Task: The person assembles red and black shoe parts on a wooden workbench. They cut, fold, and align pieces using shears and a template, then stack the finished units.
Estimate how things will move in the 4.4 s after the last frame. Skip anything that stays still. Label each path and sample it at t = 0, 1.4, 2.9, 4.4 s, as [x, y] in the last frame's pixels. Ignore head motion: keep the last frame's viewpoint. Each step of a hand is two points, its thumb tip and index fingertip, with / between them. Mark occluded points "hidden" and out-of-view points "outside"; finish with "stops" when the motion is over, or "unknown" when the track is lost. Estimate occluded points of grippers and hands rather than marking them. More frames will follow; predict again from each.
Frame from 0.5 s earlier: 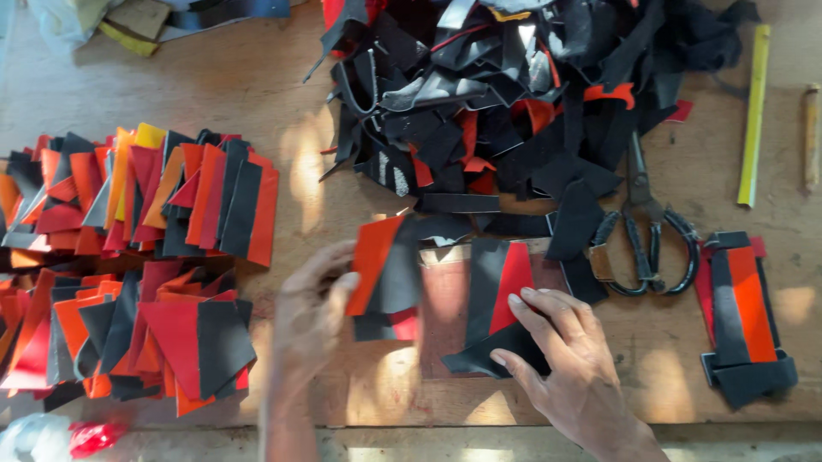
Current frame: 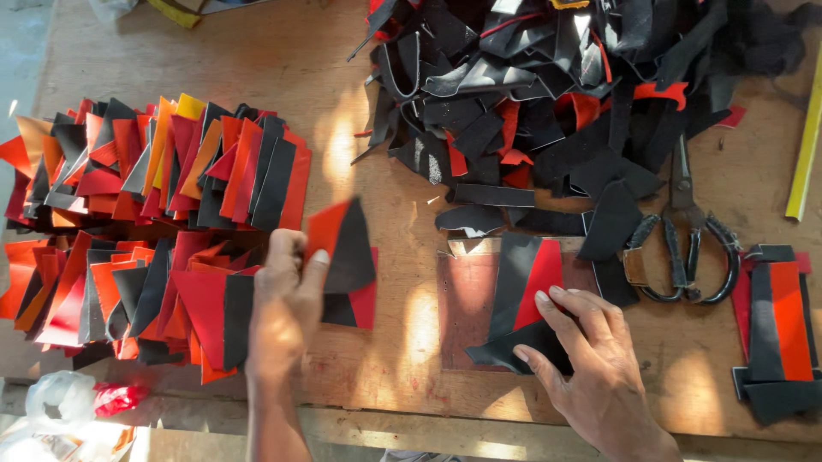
orange and black leather panel: [340, 248] [533, 288] [535, 318] [538, 325]
black leather piece: [520, 350] [527, 353] [588, 283] [546, 244]
left hand: [326, 256]/[318, 256] [531, 290]/[522, 243] [561, 399]/[557, 340] [518, 374]/[529, 315]
right hand: [519, 354]/[543, 296] [547, 371]/[574, 320] [591, 267]/[577, 242] [530, 222]/[523, 207]

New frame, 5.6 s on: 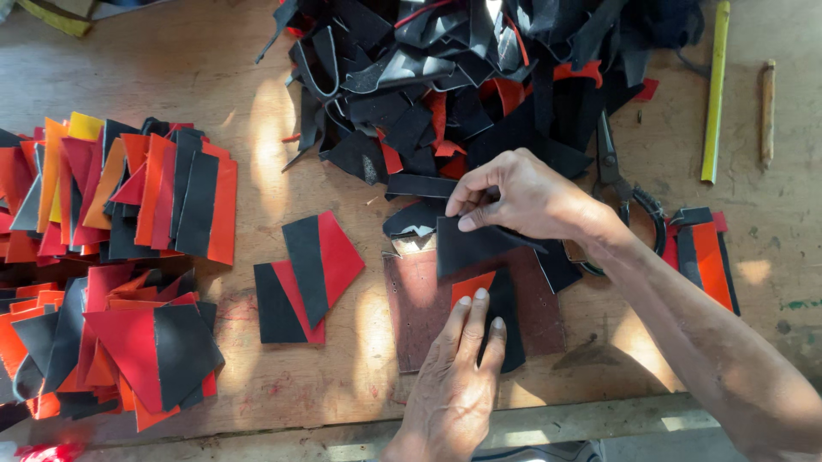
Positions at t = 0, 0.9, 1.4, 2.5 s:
black leather piece: [480, 248] [478, 240] [486, 227] [486, 218]
left hand: [479, 376]/[495, 322] [494, 348]/[498, 316] [504, 328]/[493, 312] [495, 337]/[490, 299]
right hand: [461, 229]/[451, 213] [490, 230]/[479, 206] [512, 214]/[503, 201] [512, 221]/[517, 199]

